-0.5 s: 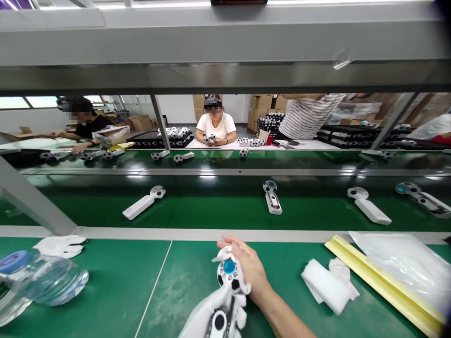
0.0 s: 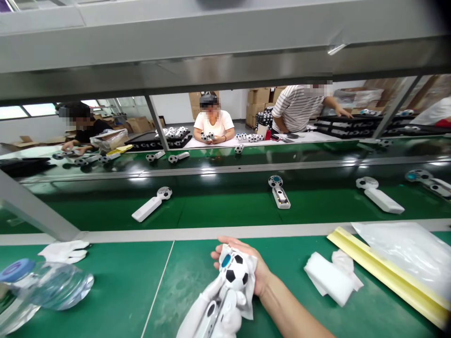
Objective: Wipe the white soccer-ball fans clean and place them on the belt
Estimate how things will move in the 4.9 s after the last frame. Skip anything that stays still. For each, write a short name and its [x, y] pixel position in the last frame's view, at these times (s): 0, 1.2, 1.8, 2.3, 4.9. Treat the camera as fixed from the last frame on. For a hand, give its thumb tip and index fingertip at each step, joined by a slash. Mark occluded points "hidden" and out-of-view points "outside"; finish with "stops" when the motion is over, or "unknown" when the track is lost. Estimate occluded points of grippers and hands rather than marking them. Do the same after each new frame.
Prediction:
white soccer-ball fan: [225, 296] [212, 286] [219, 262] [224, 247] [256, 205]
white soccer-ball fan: [152, 204] [152, 204] [152, 204] [152, 204] [220, 298]
crumpled white wiping cloth: [245, 277] [247, 264] [230, 274] [255, 260] [227, 267]
left hand: [229, 286]/[240, 298] [224, 283]/[231, 287] unknown
right hand: [228, 244]/[221, 239] [243, 238]/[242, 230] [229, 255]/[218, 246] [256, 232]/[252, 230] [215, 254]/[209, 259]

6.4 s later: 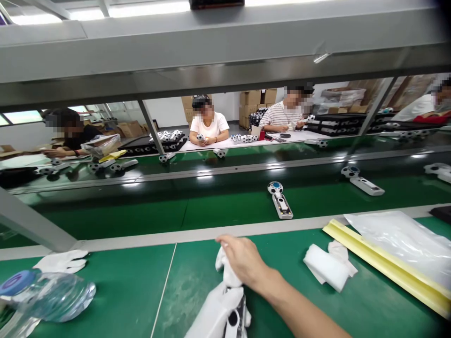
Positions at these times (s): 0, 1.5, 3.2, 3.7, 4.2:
white soccer-ball fan: [235, 305] [220, 295] [227, 298] [224, 291] hidden
crumpled white wiping cloth: [228, 266] [253, 253] [251, 245] [263, 257] [226, 285]
left hand: [240, 286]/[244, 301] [222, 266]/[235, 269] [225, 264]/[245, 275] [234, 273]/[234, 273] unknown
right hand: [225, 247]/[215, 243] [255, 230]/[251, 231] [247, 230]/[243, 227] [263, 227]/[263, 240] [218, 260]/[203, 262]

